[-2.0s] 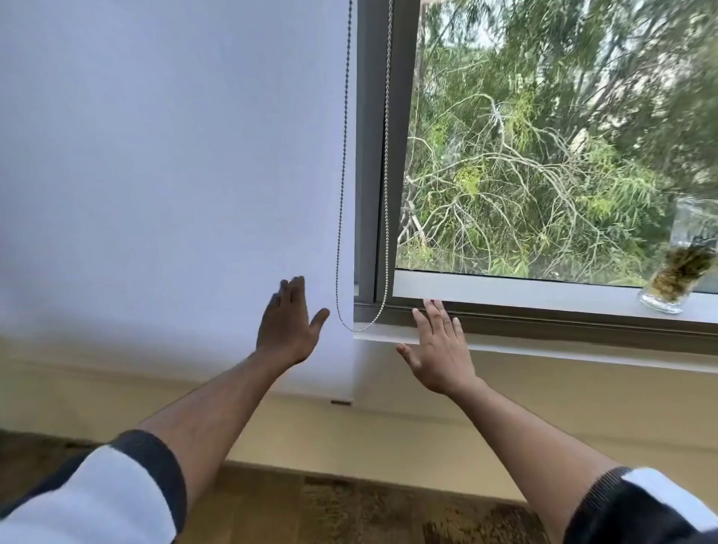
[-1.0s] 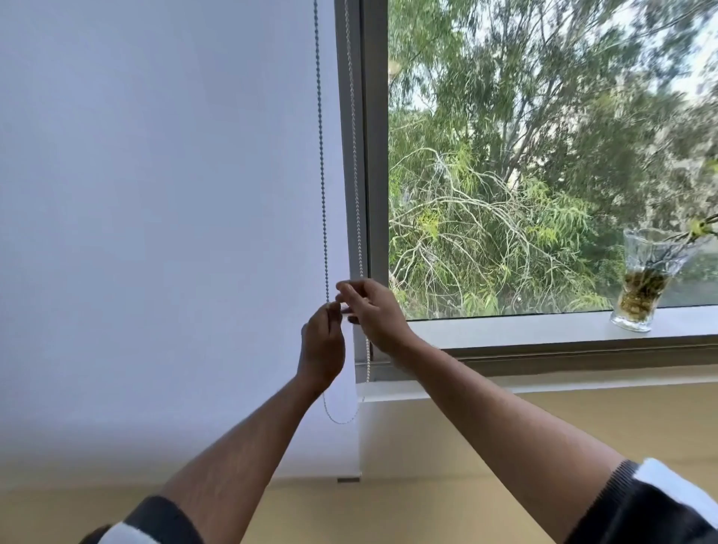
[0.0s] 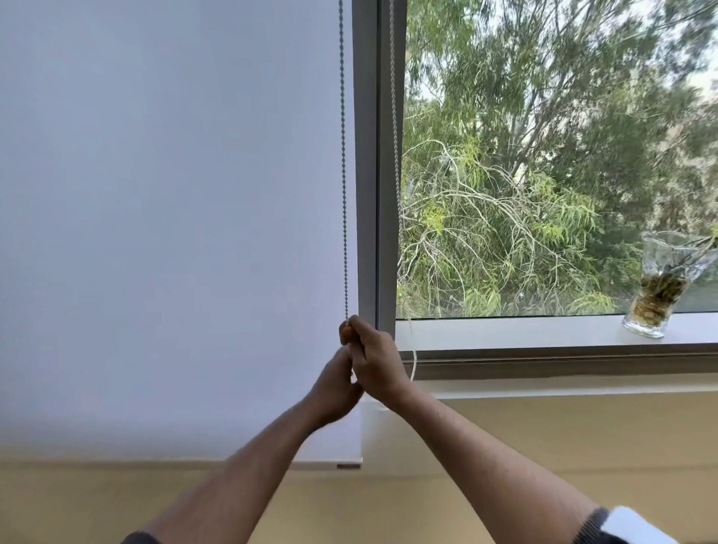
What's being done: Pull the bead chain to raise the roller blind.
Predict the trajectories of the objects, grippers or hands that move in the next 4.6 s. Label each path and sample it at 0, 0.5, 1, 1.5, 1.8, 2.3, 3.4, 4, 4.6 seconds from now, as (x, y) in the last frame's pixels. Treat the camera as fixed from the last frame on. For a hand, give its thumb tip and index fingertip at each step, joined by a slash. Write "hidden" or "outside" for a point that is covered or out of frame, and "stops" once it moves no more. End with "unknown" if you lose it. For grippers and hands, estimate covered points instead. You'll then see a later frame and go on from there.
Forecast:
white bead chain: (346, 275) (351, 214) (341, 274) (342, 235) (332, 235) (337, 165) (322, 196) (326, 129) (368, 210)
white roller blind: (177, 233) (162, 221) (149, 219) (125, 206) (114, 193) (110, 165) (113, 125) (108, 98) (84, 51)
left hand: (357, 377)/(366, 359) (349, 217)/(351, 261) (343, 308)/(339, 350) (351, 344)/(350, 377) (307, 271)/(342, 286) (331, 173)/(332, 219) (315, 246)/(357, 272) (321, 133)/(323, 181) (365, 230)/(366, 274)
right hand: (355, 338)/(346, 343) (361, 364)/(357, 371) (360, 395)/(352, 402) (348, 273)/(331, 271) (344, 282)/(332, 281) (357, 336)/(349, 337) (354, 220)/(341, 225) (330, 313)/(319, 326) (361, 101)/(337, 94)

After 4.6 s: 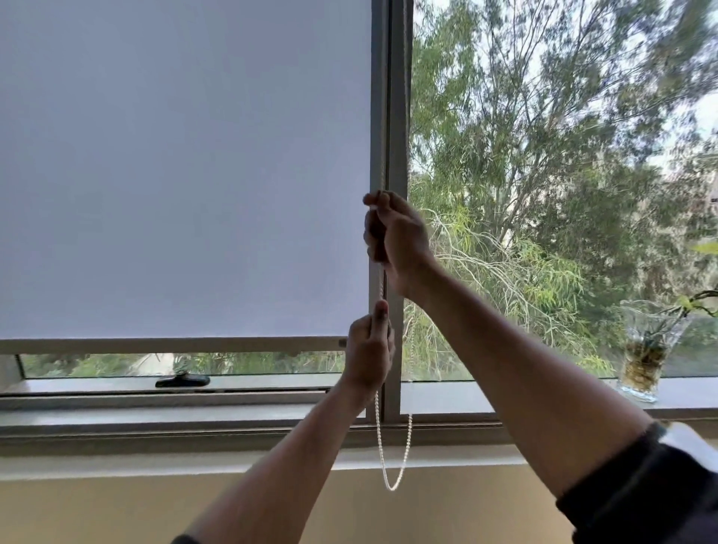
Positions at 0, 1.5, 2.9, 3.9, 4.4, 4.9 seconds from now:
white bead chain: (384, 286) (388, 265) (378, 228) (368, 229) (395, 160) (386, 112)
white roller blind: (185, 174) (183, 88) outside outside outside outside
left hand: (382, 302)/(384, 340) (397, 277)/(398, 315) (378, 248)/(386, 282) (364, 84)/(376, 124) (389, 178)/(413, 203) (392, 212)/(405, 237)
right hand: (381, 206)/(364, 203) (391, 202)/(375, 199) (384, 177)/(361, 173) (372, 296)/(364, 303) (407, 200)/(387, 195) (387, 150)/(372, 141)

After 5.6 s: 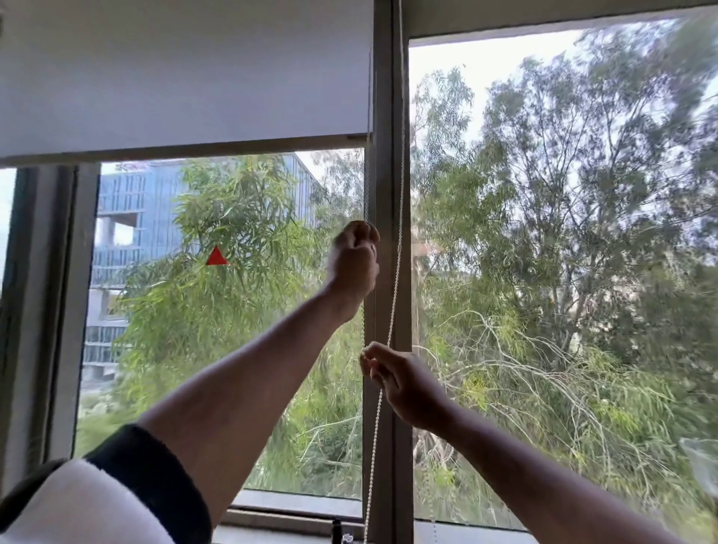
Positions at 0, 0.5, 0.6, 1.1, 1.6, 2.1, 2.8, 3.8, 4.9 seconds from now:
white bead chain: (394, 303) (391, 255) (395, 265) (373, 240) (395, 289) (397, 249) (387, 233) (393, 167) (386, 379)
white roller blind: (185, 76) (199, 45) (205, 41) (232, 21) outside outside outside outside hidden
left hand: (361, 245)/(374, 242) (389, 282)/(403, 294) (394, 293)/(407, 305) (348, 266)/(369, 270) (386, 220)/(400, 226) (400, 298)/(406, 313) (371, 195)/(398, 202) (410, 271)/(415, 297) (374, 346)/(384, 364)
right hand: (373, 364)/(360, 370) (396, 224)/(384, 220) (394, 210)/(381, 202) (377, 276)/(367, 275) (388, 331)/(381, 338) (410, 227)/(396, 219) (392, 274)/(383, 280) (393, 200)/(374, 187) (351, 466)/(346, 470)

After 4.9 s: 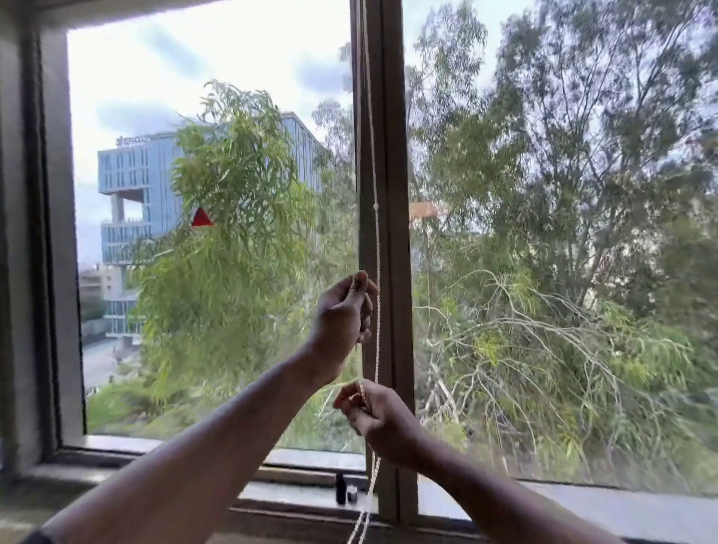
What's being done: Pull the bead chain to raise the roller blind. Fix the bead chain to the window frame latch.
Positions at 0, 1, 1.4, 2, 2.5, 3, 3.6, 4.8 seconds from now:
white bead chain: (378, 308) (391, 422) (347, 430) (351, 411) (332, 391) (325, 400) (356, 408) (365, 419)
black cylindrical chain weight: (341, 488) (341, 488) (341, 488) (341, 488) (347, 469) (354, 516) (351, 527) (344, 517)
left hand: (362, 271)/(373, 291) (348, 476)/(342, 501) (334, 482)/(341, 488) (330, 486)/(334, 480) (322, 484)/(323, 476) (332, 481)/(331, 472) (338, 495)/(331, 489) (332, 486)/(321, 465)
right hand: (342, 400)/(336, 404) (338, 507)/(329, 500) (336, 498)/(334, 481) (351, 464)/(349, 457) (334, 457)/(341, 448) (333, 498)/(349, 491) (331, 506)/(350, 507) (321, 501)/(338, 499)

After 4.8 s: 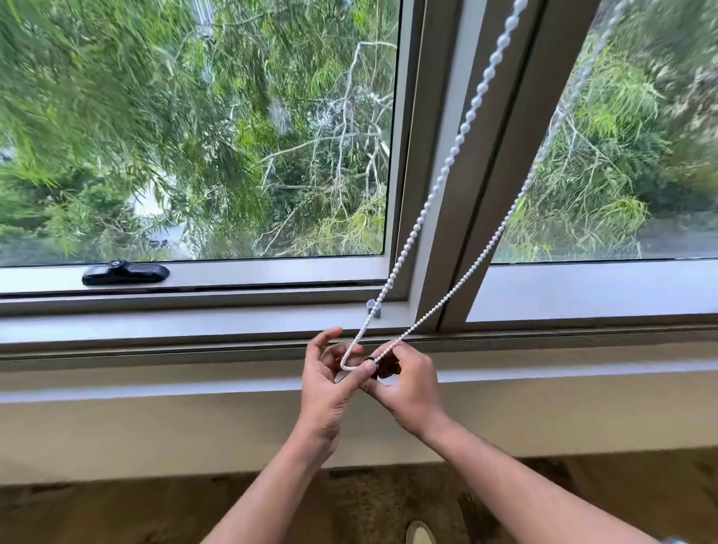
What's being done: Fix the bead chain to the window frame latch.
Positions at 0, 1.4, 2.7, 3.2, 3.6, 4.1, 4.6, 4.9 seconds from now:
white bead chain: (402, 258) (342, 241) (341, 242) (328, 241) (295, 234) (436, 236) (408, 238) (353, 239)
black cylindrical chain weight: (372, 368) (364, 354) (338, 358) (347, 349) (343, 349) (359, 357) (361, 360) (356, 353)
small silver cap: (374, 308) (374, 308) (372, 316) (367, 356) (372, 357) (367, 334) (364, 339) (360, 339)
left hand: (374, 365)/(343, 331) (359, 332)/(384, 329) (326, 337)/(353, 344) (336, 333)/(363, 337) (335, 335)/(358, 335) (352, 339)/(369, 351) (354, 342)/(375, 354) (365, 368)/(372, 345)
right hand: (351, 374)/(372, 363) (380, 328)/(377, 351) (383, 316)/(365, 309) (371, 364)/(368, 347) (370, 364)/(380, 355) (378, 339)/(368, 327) (377, 341)/(362, 326) (377, 343)/(359, 330)

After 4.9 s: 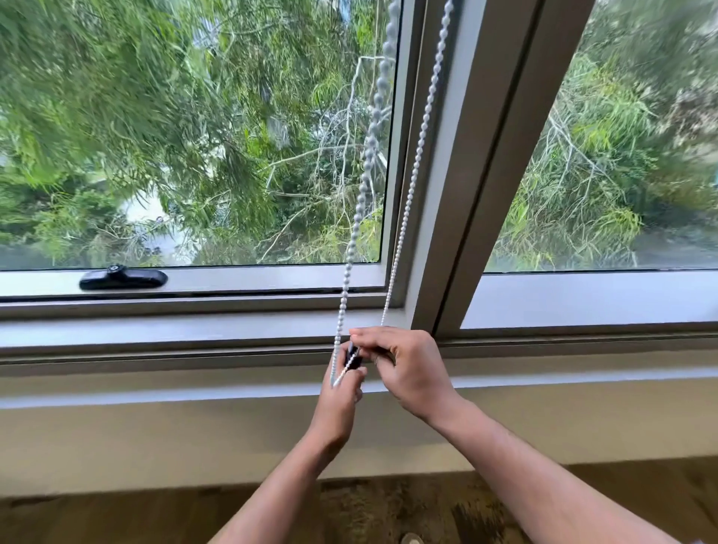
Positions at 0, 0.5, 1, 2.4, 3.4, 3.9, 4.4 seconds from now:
white bead chain: (351, 247) (425, 246) (487, 250) (550, 277) (548, 278) (572, 322) (531, 273)
small silver cap: (357, 344) (350, 344) (354, 341) (367, 348) (375, 348) (377, 342) (375, 336)
left hand: (362, 373)/(369, 350) (363, 380)/(357, 344) (365, 368)/(369, 352) (370, 367)/(379, 354) (379, 366)/(372, 349) (379, 361)/(364, 343) (370, 359)/(359, 342)
right hand: (374, 348)/(356, 335) (374, 348)/(351, 334) (383, 345)/(356, 335) (397, 350)/(376, 343) (411, 345)/(383, 334) (398, 340)/(376, 325) (401, 332)/(376, 319)

